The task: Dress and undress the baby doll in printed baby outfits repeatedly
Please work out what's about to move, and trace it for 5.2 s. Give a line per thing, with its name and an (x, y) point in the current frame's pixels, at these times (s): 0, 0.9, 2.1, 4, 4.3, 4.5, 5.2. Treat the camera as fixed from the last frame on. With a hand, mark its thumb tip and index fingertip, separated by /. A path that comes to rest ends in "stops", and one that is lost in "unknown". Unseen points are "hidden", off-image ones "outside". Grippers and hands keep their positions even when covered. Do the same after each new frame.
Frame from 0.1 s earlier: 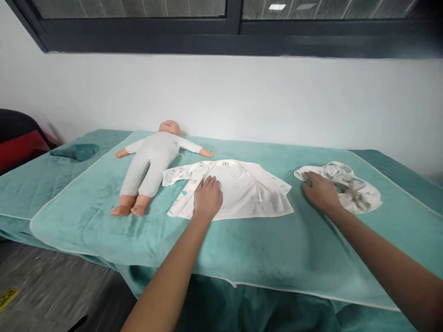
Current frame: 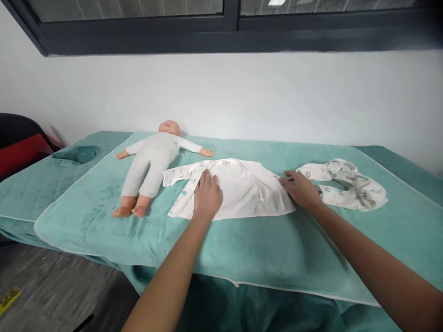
baby doll with white cloth body: (155, 155) (155, 155) (155, 155) (203, 156) (236, 177) (232, 181) (229, 186)
white printed baby shirt: (234, 189) (232, 190) (237, 190) (262, 194) (262, 194) (262, 194) (206, 204)
left hand: (217, 188)/(216, 178) (216, 189)/(216, 184) (200, 190)/(204, 181) (205, 234)/(200, 222) (245, 260)/(237, 242) (246, 260)/(237, 241) (189, 190)/(193, 185)
right hand: (285, 180)/(287, 174) (245, 172)/(242, 166) (213, 163)/(218, 156) (215, 118)/(213, 120) unknown

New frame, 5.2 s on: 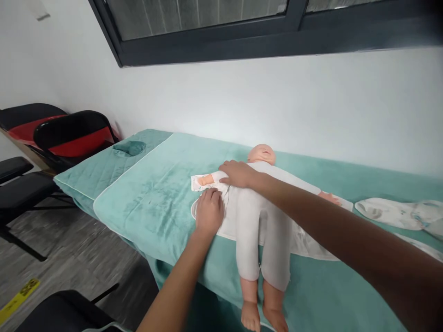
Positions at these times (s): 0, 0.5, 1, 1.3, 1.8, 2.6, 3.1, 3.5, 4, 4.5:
baby doll with white cloth body: (264, 205) (261, 206) (261, 209) (262, 207) (265, 201) (267, 202) (269, 204) (265, 205) (258, 205) (254, 203)
white printed baby shirt: (230, 212) (231, 214) (228, 211) (229, 213) (226, 203) (261, 213) (286, 219) (285, 219) (274, 217) (277, 217)
left hand: (218, 198)/(222, 194) (219, 182)/(218, 180) (213, 178)/(214, 179) (231, 180)/(231, 181) (226, 178)/(226, 180) (323, 179)/(320, 185) (288, 173)/(286, 165) (300, 177)/(303, 174) (288, 172)/(297, 173) (282, 173)/(290, 173)
right hand: (221, 180)/(221, 174) (220, 177)/(224, 173) (222, 183)/(233, 182) (232, 177)/(233, 173) (290, 174)/(297, 177) unknown

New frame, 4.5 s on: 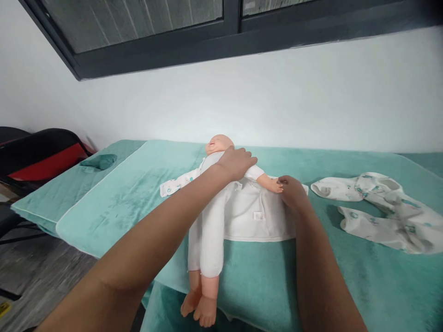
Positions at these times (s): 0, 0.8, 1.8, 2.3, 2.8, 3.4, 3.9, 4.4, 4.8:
baby doll with white cloth body: (212, 203) (217, 201) (182, 217) (195, 216) (207, 195) (210, 202) stops
white printed baby shirt: (249, 212) (231, 191) (155, 205) (178, 205) (196, 185) (200, 200) stops
white printed baby pants: (384, 210) (384, 210) (384, 210) (384, 210) (384, 210) (388, 210) (334, 246) outside (210, 291)
left hand: (239, 170)/(247, 169) (252, 165)/(258, 166) (200, 190)/(201, 183) (194, 183)/(191, 176) (204, 176)/(197, 166) (201, 193)/(207, 185) (201, 238)/(205, 224) unknown
right hand: (270, 180)/(275, 184) (257, 185)/(258, 166) (240, 201)/(252, 212) (264, 194)/(266, 197) (252, 179)/(260, 169) (320, 199)/(325, 191) unknown

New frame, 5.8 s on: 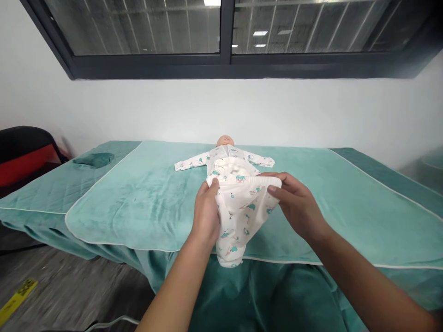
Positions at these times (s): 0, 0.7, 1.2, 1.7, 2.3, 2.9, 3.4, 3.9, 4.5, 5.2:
white printed baby pants: (239, 210) (283, 208) hidden hidden (218, 220) (238, 241) (240, 234) (239, 225) (233, 205) (249, 192)
left hand: (221, 179)/(223, 185) (254, 205)/(243, 206) (239, 156)/(227, 165) (235, 165)/(234, 177) (233, 177)/(238, 188) (239, 215)/(241, 211) (238, 214)/(242, 210) (247, 206)/(251, 201) (236, 185)/(235, 185) (253, 203)/(252, 191)
right hand: (268, 187)/(265, 184) (303, 167)/(301, 170) (278, 139)/(272, 155) (247, 175)/(243, 184) (240, 202)/(230, 201) (251, 231)/(243, 228) (250, 212)/(243, 211) (253, 200)/(249, 199) (254, 187)/(255, 191) (254, 183)/(254, 186)

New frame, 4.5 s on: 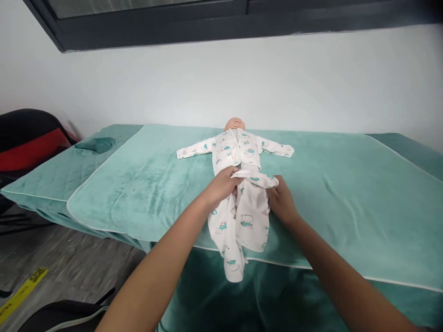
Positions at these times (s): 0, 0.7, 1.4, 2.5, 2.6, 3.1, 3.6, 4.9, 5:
white printed baby pants: (240, 214) (258, 210) (248, 193) (235, 188) (236, 189) (238, 193) (239, 198) (248, 225) (249, 224)
left hand: (244, 180)/(243, 180) (265, 205)/(264, 188) (248, 166)/(251, 161) (229, 160)/(231, 160) (230, 162)/(232, 160) (230, 165)/(233, 164) (235, 167)/(233, 173) (235, 213)/(234, 214) (234, 209)/(234, 213)
right hand: (267, 182)/(267, 186) (267, 177)/(265, 179) (268, 155)/(267, 155) (240, 164)/(241, 160) (239, 164)/(240, 160) (239, 165)/(236, 164) (240, 181)/(230, 178) (236, 200)/(241, 196) (237, 198)/(241, 195)

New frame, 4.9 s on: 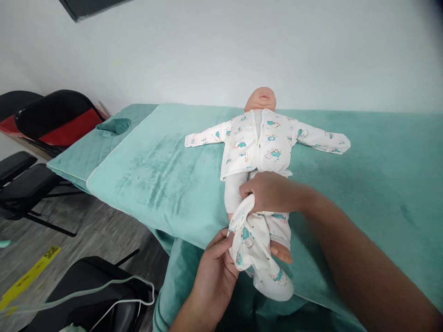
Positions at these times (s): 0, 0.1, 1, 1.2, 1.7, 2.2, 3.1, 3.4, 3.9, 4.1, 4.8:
white printed baby shirt: (258, 142) (258, 142) (258, 142) (258, 142) (258, 142) (257, 133) (270, 142) (274, 144) stops
white printed baby pants: (258, 242) (258, 241) (255, 232) (253, 228) (249, 213) (252, 218) (252, 218) (252, 218) (248, 216) (244, 214) (246, 211)
left hand: (238, 234)/(239, 232) (238, 228)/(239, 231) (223, 211)/(223, 221) (216, 198)/(218, 204) (228, 155)/(229, 161) (242, 172)/(237, 158) (199, 165)/(195, 157) (223, 177)/(229, 178) (223, 178)/(221, 180) (221, 169)/(221, 171) (224, 164)/(222, 167)
right hand: (245, 213)/(253, 207) (246, 210)/(253, 206) (243, 209)/(249, 199) (243, 201)/(248, 193) (245, 180)/(247, 179) (253, 165)/(254, 159) (329, 156)/(330, 156) (317, 177)/(317, 173) (284, 190)/(283, 186) (276, 195)/(276, 186) (279, 183)/(276, 178)

